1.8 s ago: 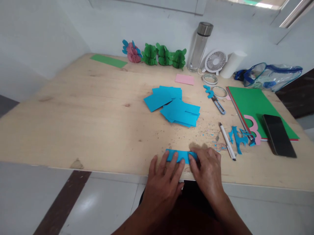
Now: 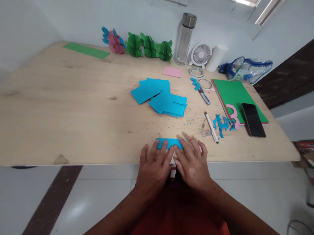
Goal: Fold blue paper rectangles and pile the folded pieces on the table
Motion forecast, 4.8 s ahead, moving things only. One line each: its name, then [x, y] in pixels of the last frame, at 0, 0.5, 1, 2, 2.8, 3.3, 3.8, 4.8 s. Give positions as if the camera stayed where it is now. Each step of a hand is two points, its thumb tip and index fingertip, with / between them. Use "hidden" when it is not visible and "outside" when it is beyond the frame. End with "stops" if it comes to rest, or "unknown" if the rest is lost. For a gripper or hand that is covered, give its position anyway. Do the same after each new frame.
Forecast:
blue paper rectangle: [171, 144] [171, 144] [171, 144] [170, 145] [168, 146] [163, 155] [165, 124] [173, 112]
blue paper rectangle: [144, 93] [144, 93] [144, 93] [144, 93] [144, 93] [144, 93] [144, 93] [142, 104]
left hand: [172, 164]/[174, 150] [172, 164]/[173, 149] [156, 168]/[157, 148] [159, 168]/[158, 148] [162, 167]/[167, 153] [148, 170]/[159, 165] [149, 127]/[156, 120] [129, 109]/[132, 112]
right hand: [177, 160]/[174, 148] [178, 165]/[176, 150] [177, 164]/[175, 149] [184, 165]/[181, 153] [183, 159]/[179, 145] [173, 161]/[167, 146] [174, 127]/[164, 120] [180, 133]/[176, 123]

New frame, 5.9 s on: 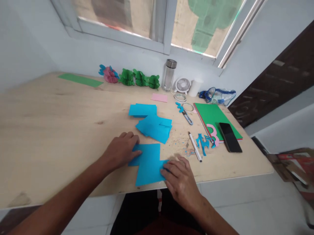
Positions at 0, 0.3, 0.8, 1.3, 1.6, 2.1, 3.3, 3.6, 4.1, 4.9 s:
blue paper rectangle: [152, 173] [152, 174] [155, 171] [157, 168] stops
blue paper rectangle: [144, 153] [143, 154] [112, 138] stops
left hand: [138, 150]/[136, 146] [125, 152]/[127, 150] [124, 173]/[132, 154] [144, 171]/[148, 166] [145, 183]/[151, 171] [158, 194]/[160, 176] stops
right hand: [164, 179]/[158, 173] [168, 179]/[159, 175] [167, 177]/[161, 172] [167, 173]/[165, 164] [167, 167]/[165, 159] [165, 166]/[164, 156] [166, 166]/[163, 161] [165, 166]/[163, 161] [165, 166]/[163, 161] [169, 165]/[167, 158]

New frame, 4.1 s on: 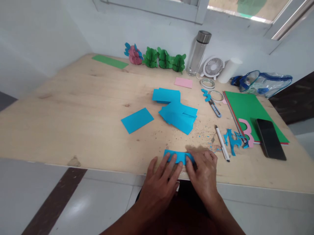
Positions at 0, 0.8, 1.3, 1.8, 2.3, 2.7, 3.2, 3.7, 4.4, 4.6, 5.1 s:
blue paper rectangle: [179, 157] [180, 158] [179, 158] [180, 158] [179, 158] [179, 158] [179, 158] [177, 162] [181, 130] stops
blue paper rectangle: [137, 120] [137, 120] [137, 120] [137, 120] [137, 120] [137, 120] [137, 120] [137, 120] [139, 119] [139, 123] [139, 131]
right hand: [189, 158]/[186, 152] [193, 158]/[191, 150] [191, 179]/[188, 168] [186, 180]/[185, 167] [188, 180]/[186, 167] [184, 180]/[182, 166] [197, 184]/[193, 170] [185, 170]/[182, 155] [186, 136]/[183, 129] [189, 131]/[188, 123] [192, 158]/[187, 148]

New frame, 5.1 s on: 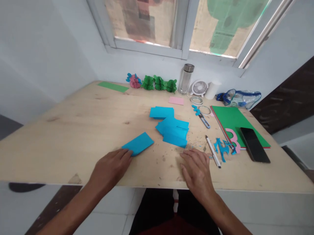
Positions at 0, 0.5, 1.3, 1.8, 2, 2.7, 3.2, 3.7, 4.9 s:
blue paper rectangle: [137, 145] [168, 178] [179, 173] stops
left hand: [130, 157]/[132, 155] [159, 195]/[164, 187] [165, 176]/[169, 172] [179, 196]/[182, 179] [178, 197]/[182, 180] [178, 196]/[181, 179] [178, 196]/[180, 179] [177, 196]/[179, 177] [171, 192]/[175, 179]
right hand: [185, 165]/[180, 155] [178, 184]/[173, 184] [189, 176]/[188, 171] [188, 176]/[185, 166] [188, 178]/[184, 171] [188, 178]/[184, 170] [188, 178]/[184, 169] stops

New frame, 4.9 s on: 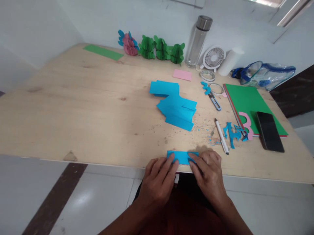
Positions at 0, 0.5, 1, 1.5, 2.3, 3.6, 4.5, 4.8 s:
blue paper rectangle: [183, 158] [182, 157] [182, 157] [182, 157] [182, 156] [176, 157] [177, 160] [180, 162]
left hand: [173, 176]/[178, 163] [173, 176]/[177, 163] [171, 174]/[177, 163] [171, 173]/[178, 161] [169, 171]/[175, 159] [169, 162]/[171, 151] [171, 153]/[170, 158] [174, 157]/[175, 156]
right hand: [193, 161]/[189, 155] [191, 161]/[188, 154] [191, 159]/[187, 153] [191, 159]/[187, 153] [191, 159]/[187, 154] [178, 156]/[180, 155] [180, 157]/[180, 157] [181, 157]/[184, 161]

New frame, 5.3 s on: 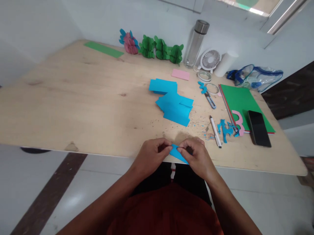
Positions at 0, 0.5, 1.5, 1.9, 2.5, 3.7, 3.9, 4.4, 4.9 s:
blue paper rectangle: [177, 153] [177, 152] [176, 151] [174, 149] [173, 147] [177, 147] [180, 147] stops
left hand: [172, 148]/[173, 152] [172, 146]/[169, 153] [173, 146]/[171, 151] [164, 154]/[169, 148] [171, 169]/[176, 156] [171, 168]/[177, 156] [171, 168]/[175, 159] [171, 168]/[176, 159] [174, 167]/[180, 155]
right hand: [178, 147]/[180, 151] [178, 147]/[179, 151] [176, 147]/[177, 151] [173, 144]/[176, 149] [173, 141]/[175, 145] [179, 140]/[178, 142] [177, 162]/[172, 152] [178, 165]/[176, 153] [194, 171]/[192, 160]

